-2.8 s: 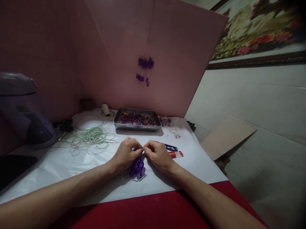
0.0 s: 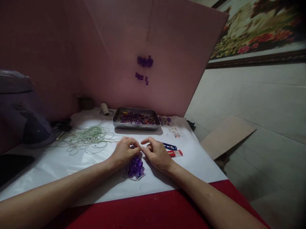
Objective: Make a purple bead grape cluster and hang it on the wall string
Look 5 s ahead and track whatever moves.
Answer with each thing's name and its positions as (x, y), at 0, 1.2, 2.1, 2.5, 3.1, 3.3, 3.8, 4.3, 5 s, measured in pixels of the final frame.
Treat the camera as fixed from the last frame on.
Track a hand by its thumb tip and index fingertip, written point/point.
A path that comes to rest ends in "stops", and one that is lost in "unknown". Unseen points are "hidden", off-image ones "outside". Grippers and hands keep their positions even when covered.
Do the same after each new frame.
right hand: (143, 148)/(142, 146) (144, 145)/(145, 151) (140, 148)/(143, 147) (143, 145)/(146, 140) (147, 145)/(147, 138) (149, 145)/(148, 138) (147, 146)/(146, 140) (147, 147)/(145, 141) (145, 146)/(143, 144)

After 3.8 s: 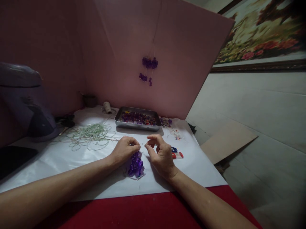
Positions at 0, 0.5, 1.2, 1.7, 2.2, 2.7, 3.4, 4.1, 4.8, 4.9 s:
left hand: (139, 147)/(140, 150) (140, 147)/(140, 150) (140, 147)/(140, 150) (141, 146)/(141, 150) (141, 147)/(140, 150) (141, 148)/(140, 151) (141, 147)/(144, 147) (136, 149)/(140, 149) (130, 144)/(138, 139) (134, 146)/(141, 140)
right hand: (148, 146)/(147, 140) (147, 146)/(146, 141) (146, 146)/(144, 144) (145, 145)/(141, 149) (143, 147)/(143, 144) stops

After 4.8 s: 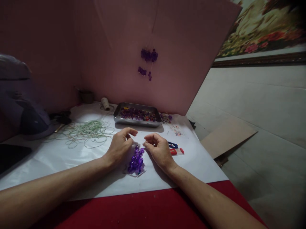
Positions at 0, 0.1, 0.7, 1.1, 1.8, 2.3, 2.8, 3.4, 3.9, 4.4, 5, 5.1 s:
left hand: (130, 141)/(137, 135) (134, 143)/(141, 136) (136, 145)/(142, 144) (136, 145)/(140, 145) (141, 143)/(143, 145) (140, 144)/(142, 147) (140, 144)/(142, 147) (140, 143)/(143, 143) (140, 144)/(142, 146) (143, 145)/(143, 146) stops

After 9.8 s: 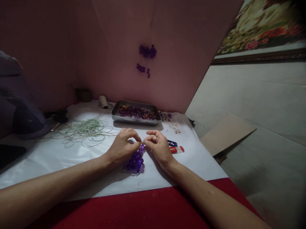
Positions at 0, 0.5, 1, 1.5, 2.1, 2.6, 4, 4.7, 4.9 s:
left hand: (138, 142)/(139, 144) (138, 141)/(138, 144) (136, 141)/(137, 144) (136, 141)/(138, 144) (137, 140)/(139, 144) (137, 140)/(139, 144) (143, 143)/(141, 139) (145, 143)/(142, 138) (147, 143)/(144, 142)

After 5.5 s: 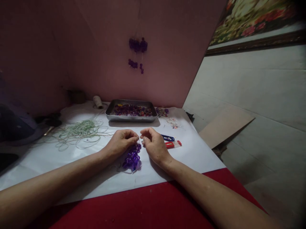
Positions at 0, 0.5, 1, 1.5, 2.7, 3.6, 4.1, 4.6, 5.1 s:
left hand: (141, 138)/(139, 141) (143, 139)/(139, 141) (142, 139)/(137, 140) (139, 139)/(135, 140) (142, 141)/(138, 133) stops
right hand: (145, 139)/(141, 134) (140, 141)/(138, 142) (145, 140)/(143, 143) (146, 142)/(146, 144) (152, 138)/(149, 141) (142, 138)/(142, 144) (142, 139)/(143, 145) (142, 141)/(141, 140) (140, 138)/(141, 143)

